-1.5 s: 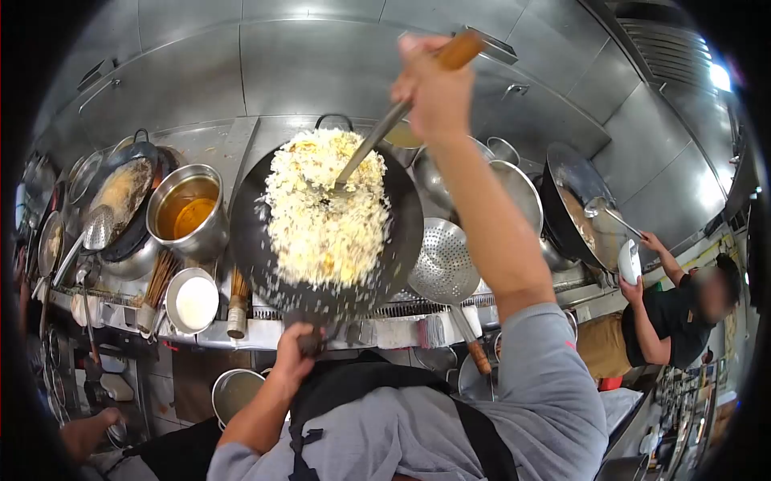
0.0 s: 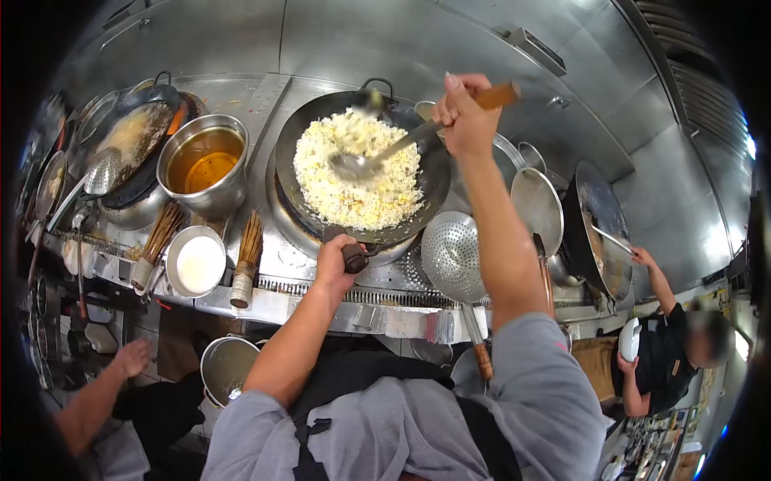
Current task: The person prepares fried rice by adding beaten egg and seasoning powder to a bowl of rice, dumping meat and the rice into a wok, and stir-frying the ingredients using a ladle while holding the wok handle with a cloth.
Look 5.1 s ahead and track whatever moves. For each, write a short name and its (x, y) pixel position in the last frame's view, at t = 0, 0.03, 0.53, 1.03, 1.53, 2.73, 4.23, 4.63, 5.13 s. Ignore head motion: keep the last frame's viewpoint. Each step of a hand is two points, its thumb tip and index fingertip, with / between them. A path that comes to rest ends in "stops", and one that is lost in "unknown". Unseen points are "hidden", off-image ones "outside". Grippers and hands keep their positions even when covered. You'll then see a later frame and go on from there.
black wok of fried rice: (363, 168) (363, 170) (365, 172) (361, 167) (366, 171) (367, 173) (364, 168) (366, 168) (378, 178)
metal ladle with wooden handle: (412, 137) (416, 138) (366, 133) (434, 105) (412, 113) (464, 143) (388, 141) (455, 111) (422, 153)
right hand: (452, 74)/(455, 81) (451, 67)/(456, 73) (393, 45)/(402, 54) (484, 54)/(486, 63) (440, 51)/(448, 56) (470, 64)/(481, 73) (410, 52)/(419, 59) (512, 42)/(517, 52) (472, 76)/(480, 80)

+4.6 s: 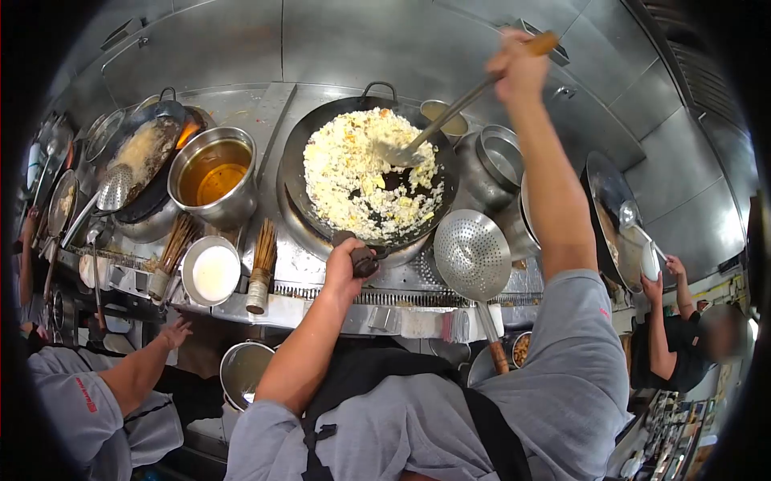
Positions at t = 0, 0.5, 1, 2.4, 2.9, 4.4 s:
black wok of fried rice: (371, 172) (382, 182) (385, 210) (376, 199) (375, 195) (376, 213)
metal ladle with wooden handle: (455, 109) (422, 155) (458, 118) (454, 138) (427, 139) (415, 264)
dark brown cloth: (363, 260) (364, 269) (342, 324) (358, 279) (353, 296) (324, 434)
left hand: (360, 241)/(363, 244) (358, 257)/(359, 257) (342, 299)/(346, 293) (351, 270)/(353, 272) (348, 280)/(352, 280) (324, 432)/(333, 415)
right hand: (505, 35)/(512, 44) (461, 74)/(471, 78) (512, 34)/(514, 48) (484, 32)/(490, 39) (459, 51)/(476, 64) (409, 370)/(411, 351)

